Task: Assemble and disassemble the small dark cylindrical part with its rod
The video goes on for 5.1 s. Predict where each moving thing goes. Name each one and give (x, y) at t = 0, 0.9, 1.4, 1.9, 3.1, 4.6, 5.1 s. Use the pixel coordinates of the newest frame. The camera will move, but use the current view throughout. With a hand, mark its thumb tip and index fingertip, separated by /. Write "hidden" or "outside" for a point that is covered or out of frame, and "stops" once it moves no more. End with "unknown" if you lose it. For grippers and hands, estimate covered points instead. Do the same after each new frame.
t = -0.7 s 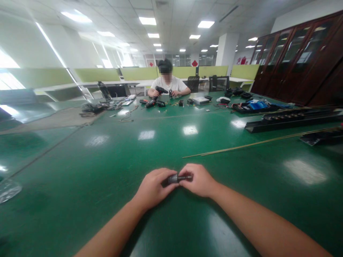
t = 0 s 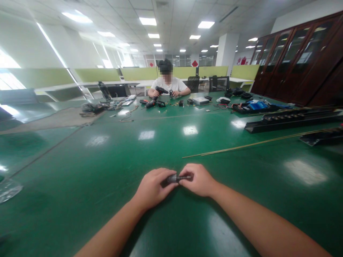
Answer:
right hand: (181, 182)/(180, 179) (182, 182)/(181, 179) (181, 182)/(182, 179) (181, 180)/(182, 178) (182, 176)/(183, 175) (186, 160)/(188, 171) (184, 166)/(188, 173)

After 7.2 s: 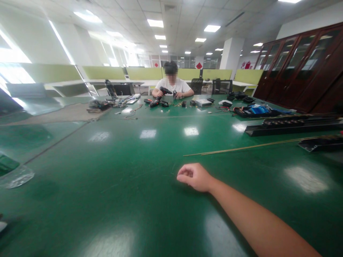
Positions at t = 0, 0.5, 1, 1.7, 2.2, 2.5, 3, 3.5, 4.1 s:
small dark cylindrical part with rod: hidden hidden (106, 181) (167, 167) (172, 171) (173, 172) (174, 174) stops
right hand: (177, 179)/(178, 178) (177, 180)/(178, 178) (177, 180)/(178, 178) (181, 175)/(179, 163) (181, 178)/(179, 166) (182, 178)/(178, 166) (179, 177)/(177, 174) stops

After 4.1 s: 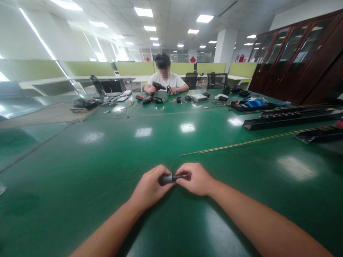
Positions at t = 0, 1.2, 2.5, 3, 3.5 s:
left hand: (172, 182)/(170, 178) (166, 179)/(168, 167) unknown
right hand: (178, 181)/(176, 178) (179, 178)/(179, 174) (178, 176)/(178, 172) (178, 177)/(178, 172) (175, 182)/(176, 180)

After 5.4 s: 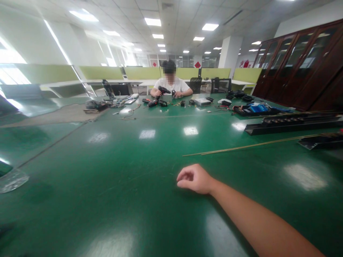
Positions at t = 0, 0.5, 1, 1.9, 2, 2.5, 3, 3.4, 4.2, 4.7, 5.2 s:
small dark cylindrical part with rod: hidden hidden (167, 169) (169, 170) (169, 170) (169, 170) (169, 170) (170, 169) (174, 173) stops
right hand: (177, 186)/(177, 182) (176, 187)/(177, 183) (182, 176)/(188, 178) (182, 177)/(187, 178) (182, 177)/(187, 178) (181, 177)/(187, 178) (182, 177)/(187, 177) (182, 175)/(182, 164) (180, 178)/(178, 171) stops

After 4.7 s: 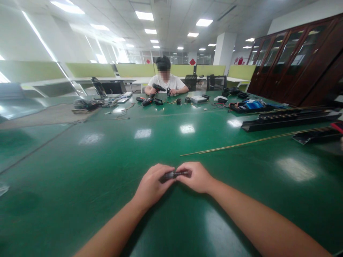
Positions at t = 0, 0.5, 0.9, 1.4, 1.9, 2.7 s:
small dark cylindrical part with rod: (172, 175) (172, 174) (171, 174) (170, 173) (168, 172) (165, 171)
left hand: (174, 179)/(174, 171) (173, 178)/(173, 170) (172, 178)/(173, 170) (172, 177)/(172, 169) (170, 176)/(171, 169) (168, 175)/(168, 168)

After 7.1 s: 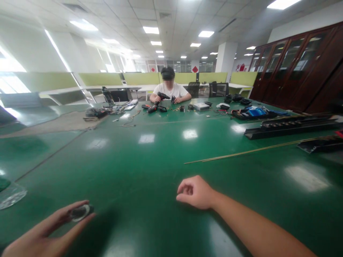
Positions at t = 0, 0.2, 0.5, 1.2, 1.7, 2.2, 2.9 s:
small dark cylindrical part with rod: hidden (109, 194) (148, 179) (169, 185) (171, 185) stops
right hand: (176, 200)/(178, 196) (175, 200)/(176, 197) (172, 198)/(174, 194) (177, 189)/(177, 172) (178, 190)/(175, 182) (179, 190)/(176, 186) (179, 188)/(178, 185)

